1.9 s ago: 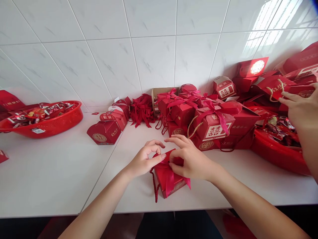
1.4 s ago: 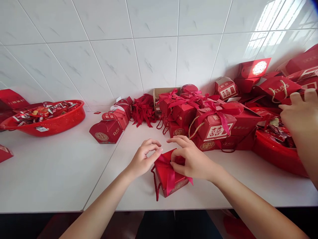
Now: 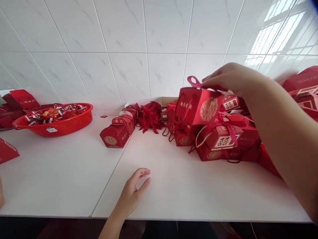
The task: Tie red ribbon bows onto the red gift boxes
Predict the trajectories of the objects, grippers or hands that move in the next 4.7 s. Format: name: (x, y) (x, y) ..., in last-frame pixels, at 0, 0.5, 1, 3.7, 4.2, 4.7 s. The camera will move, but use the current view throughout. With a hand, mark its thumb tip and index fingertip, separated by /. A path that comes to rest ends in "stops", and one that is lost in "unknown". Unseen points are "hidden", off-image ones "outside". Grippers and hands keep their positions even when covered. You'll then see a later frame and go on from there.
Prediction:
red gift box with bow and cord handle: (199, 107) (200, 101) (204, 100) stops
red gift box with petal flaps: (114, 136) (114, 136) (114, 136) (161, 163) (175, 173) (175, 175)
left hand: (149, 178)/(150, 174) (149, 178)/(150, 173) (121, 140)/(98, 136) (153, 176)/(152, 148) (171, 176)/(168, 152) (171, 171)/(180, 163)
right hand: (202, 85)/(207, 87) (202, 86)/(204, 91) (188, 143)/(184, 132) unknown

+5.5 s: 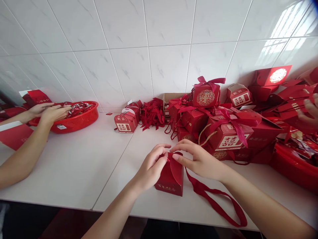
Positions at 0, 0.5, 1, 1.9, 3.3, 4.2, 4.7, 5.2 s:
red gift box with petal flaps: (170, 175) (170, 174) (170, 174) (174, 180) (173, 177) (176, 179) stops
red satin ribbon: (214, 196) (200, 180) (219, 184) (179, 171) (183, 169) (176, 165) (175, 168) (179, 168)
left hand: (166, 155)/(165, 163) (162, 169)/(166, 153) (158, 161)/(157, 158) (157, 168)/(154, 164) (161, 162)/(155, 175) (150, 158)/(138, 168) (155, 164)/(141, 170) (146, 165)/(144, 163)
right hand: (175, 156)/(170, 156) (192, 129)/(192, 140) (244, 109)/(227, 124) (163, 159)/(168, 169) (188, 176)/(193, 184) (204, 161)/(215, 161) (202, 166)/(215, 168) (206, 166)/(210, 168)

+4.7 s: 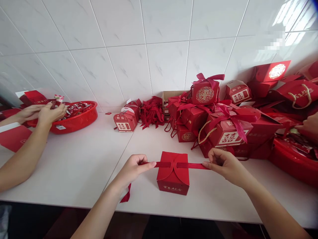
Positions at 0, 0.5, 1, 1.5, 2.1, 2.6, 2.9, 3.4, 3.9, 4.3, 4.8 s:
red satin ribbon: (175, 165) (179, 165) (179, 164) (177, 163) (175, 162) (175, 164) (174, 165) (176, 166) (177, 165) (181, 134) (179, 142)
left hand: (156, 161)/(142, 168) (146, 162)/(144, 161) (154, 175)/(155, 161) (128, 164)/(132, 153) (116, 132)/(123, 133) (138, 122)/(138, 116) (140, 111)/(144, 112) (159, 112)/(155, 110) (156, 105)/(156, 102) (179, 116)/(170, 100) (174, 133)/(175, 114)
right hand: (202, 162)/(215, 164) (206, 163)/(210, 164) (198, 170)/(191, 174) (217, 160)/(211, 156) (228, 137)/(226, 128) (207, 122)/(204, 115) (207, 113)/(199, 118) (202, 108)/(198, 119) (207, 107)/(201, 115) (194, 111)/(190, 109) (188, 135)/(179, 138)

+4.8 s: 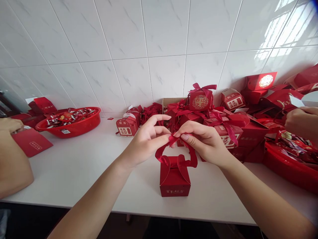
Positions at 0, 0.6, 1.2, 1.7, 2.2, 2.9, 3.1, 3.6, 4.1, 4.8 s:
red satin ribbon: (175, 143) (177, 138) (175, 166) (176, 167) (175, 166) (175, 169) (175, 169) (176, 168) (182, 162) (181, 162)
left hand: (171, 135)/(172, 120) (162, 136)/(163, 120) (126, 165)/(127, 160) (128, 168)/(130, 165) (162, 168)/(160, 164) (168, 172)/(155, 177) (167, 174)/(151, 176) (164, 170)/(160, 161) (178, 162)/(182, 162) (174, 154)/(173, 158)
right hand: (182, 137)/(174, 139) (198, 137)/(188, 132) (230, 169)/(228, 170) (232, 170)/(230, 170) (193, 165)/(190, 162) (185, 167)/(198, 177) (186, 165)/(200, 175) (198, 170)/(204, 171) (200, 166)/(209, 168) (181, 162)/(180, 163)

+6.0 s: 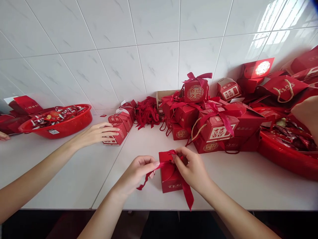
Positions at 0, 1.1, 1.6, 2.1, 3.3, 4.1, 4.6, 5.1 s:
red satin ribbon: (170, 161) (172, 158) (171, 158) (171, 159) (166, 162) (165, 165) (164, 164) (163, 169)
left hand: (161, 162)/(153, 174) (168, 157)/(169, 157) (166, 164)/(168, 164) (164, 158)/(168, 159) (164, 160)/(168, 161) (162, 161)/(167, 163) (157, 156)/(163, 159) (160, 158)/(158, 165)
right hand: (174, 156)/(172, 159) (172, 155)/(173, 164) (174, 159)/(168, 158) (174, 158)/(171, 162) (181, 160)/(177, 154) (168, 155)/(166, 146) (173, 162)/(159, 166) (172, 164)/(159, 171)

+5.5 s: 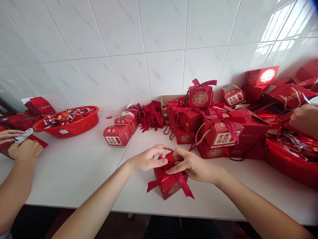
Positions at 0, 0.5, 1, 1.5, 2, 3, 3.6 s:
red satin ribbon: (168, 172) (169, 171) (172, 166) (173, 166) (172, 167) (169, 167) (165, 170)
left hand: (169, 162)/(162, 165) (169, 158)/(160, 161) (173, 162)/(172, 164) (174, 166)/(170, 164) (172, 165)/(169, 165) (166, 160)/(161, 168) (161, 146)/(157, 165)
right hand: (177, 168)/(166, 176) (178, 169)/(166, 177) (178, 163)/(175, 165) (181, 160)/(185, 160) (178, 162)/(189, 171) (191, 180)/(182, 162) (171, 165)/(170, 165)

